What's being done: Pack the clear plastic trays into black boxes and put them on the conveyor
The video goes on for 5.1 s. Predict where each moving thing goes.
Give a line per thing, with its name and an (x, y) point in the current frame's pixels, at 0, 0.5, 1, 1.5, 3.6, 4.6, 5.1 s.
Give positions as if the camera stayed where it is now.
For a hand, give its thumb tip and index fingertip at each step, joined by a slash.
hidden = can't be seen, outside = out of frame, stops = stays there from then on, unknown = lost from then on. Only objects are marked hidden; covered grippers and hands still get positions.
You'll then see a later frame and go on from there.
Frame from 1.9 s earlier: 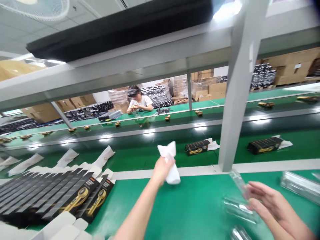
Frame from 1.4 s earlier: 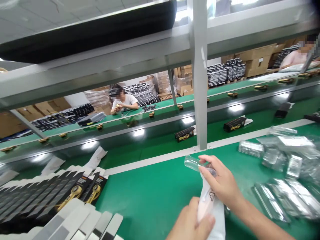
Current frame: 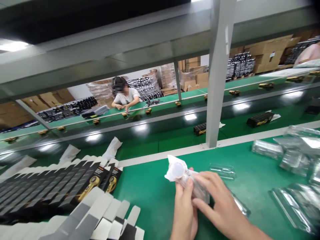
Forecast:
white-wrapped product: (185, 177) (194, 177) (203, 164) (225, 188) (197, 133) stops
white-wrapped product: (112, 149) (112, 149) (112, 149) (112, 149) (149, 148) (203, 190) (220, 198)
clear plastic tray: (196, 186) (206, 188) (213, 175) (238, 192) hidden hidden hidden
clear plastic tray: (222, 172) (222, 172) (222, 172) (222, 172) (228, 168) (215, 200) (231, 203)
black product box: (82, 217) (82, 217) outside (191, 203) (196, 143) stops
left hand: (188, 179)/(184, 169) (205, 196)/(198, 176) outside (192, 214)/(184, 191) (152, 136)/(151, 137) (205, 187)/(206, 183) outside/(177, 200)
right hand: (198, 197)/(194, 177) (205, 194)/(199, 178) (213, 179)/(208, 167) (245, 188)/(234, 180) (229, 174)/(227, 162) (217, 218)/(205, 195) (230, 205)/(220, 185)

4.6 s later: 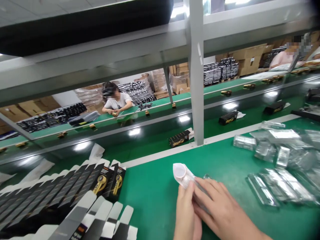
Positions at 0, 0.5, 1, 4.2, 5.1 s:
white-wrapped product: (187, 181) (198, 190) (206, 178) (191, 139) (191, 139)
white-wrapped product: (96, 153) (96, 153) (96, 153) (181, 186) (193, 188)
clear plastic tray: (199, 190) (214, 190) (220, 178) hidden hidden
clear plastic tray: (217, 192) (217, 192) (217, 192) (212, 203) (204, 195)
black product box: (76, 217) (76, 217) (106, 218) (180, 143) (180, 143)
left hand: (191, 180)/(193, 176) (180, 226)/(166, 193) (117, 234)/(101, 210) (176, 174)/(179, 175) (199, 193)/(190, 179)
right hand: (202, 206)/(191, 187) (212, 194)/(205, 178) (222, 175)/(213, 168) (224, 205)/(215, 193) (206, 204)/(199, 181)

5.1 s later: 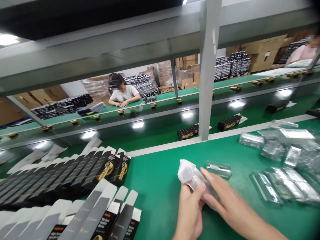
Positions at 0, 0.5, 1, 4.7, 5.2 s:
white-wrapped product: (194, 180) (212, 174) (211, 189) (213, 119) (213, 119)
white-wrapped product: (92, 145) (92, 145) (92, 145) (178, 173) (184, 169)
clear plastic tray: (204, 187) (221, 181) (221, 194) hidden hidden
clear plastic tray: hidden hidden hidden (207, 164) (191, 174)
black product box: (126, 220) (121, 231) hidden (219, 121) (219, 121)
left hand: (201, 184)/(192, 171) (141, 226)/(131, 206) unknown
right hand: (207, 195)/(201, 174) (220, 186)/(214, 171) (217, 191)/(208, 182) (214, 175)/(213, 165) (195, 182)/(190, 172)

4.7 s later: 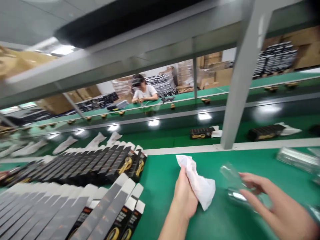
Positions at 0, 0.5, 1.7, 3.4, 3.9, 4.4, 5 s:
white-wrapped product: (197, 180) (204, 178) (244, 205) (211, 133) stops
white-wrapped product: (114, 139) (114, 139) (114, 139) (114, 139) (159, 151) (212, 166) (248, 208)
clear plastic tray: (235, 179) (213, 185) (260, 207) hidden hidden hidden hidden
clear plastic tray: hidden hidden hidden hidden hidden (240, 171) (236, 206)
black product box: (100, 212) (100, 212) (181, 207) (193, 134) stops
left hand: (185, 165)/(195, 164) (199, 175)/(209, 172) (179, 224)/(173, 197) (172, 125)/(169, 123) unknown
right hand: (244, 194)/(243, 182) (217, 196)/(212, 183) (259, 203)/(242, 194) unknown

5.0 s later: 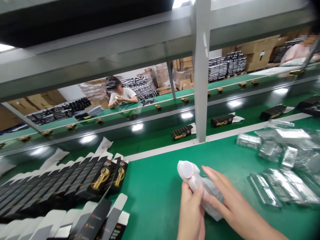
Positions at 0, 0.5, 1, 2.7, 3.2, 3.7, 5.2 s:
white-wrapped product: (198, 187) hidden hidden (183, 131) stops
white-wrapped product: (103, 147) (103, 147) (103, 147) (103, 147) (134, 138) (172, 169) (202, 194)
clear plastic tray: (214, 185) (214, 185) (214, 185) hidden hidden (210, 168) (216, 189)
black product box: (95, 220) (88, 237) (175, 209) (167, 134) (191, 128) stops
black product box: (114, 223) (114, 223) (114, 223) (114, 223) (114, 223) (114, 223) (169, 205)
left hand: (201, 184)/(195, 173) (97, 234)/(86, 221) (167, 228)/(164, 197) (162, 131)/(159, 128) (140, 139)/(138, 140) (163, 160)/(173, 158) (171, 217)/(163, 196)

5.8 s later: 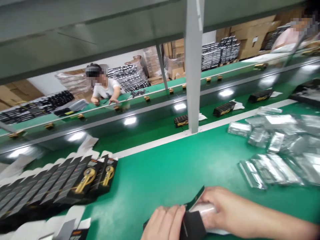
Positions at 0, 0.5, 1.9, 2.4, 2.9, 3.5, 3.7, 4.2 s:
white-wrapped product: (209, 217) (181, 152) (178, 121) stops
white-wrapped product: (87, 145) (87, 145) (102, 139) (120, 153) (155, 181) (170, 176) (169, 176) (176, 198)
clear plastic tray: (207, 213) (173, 151) hidden hidden hidden hidden hidden hidden
clear plastic tray: hidden hidden hidden hidden (185, 166) (182, 180) (183, 180) (191, 194)
black product box: (161, 173) (162, 157) (158, 126) stops
right hand: (206, 225)/(198, 215) (226, 134)/(221, 122) unknown

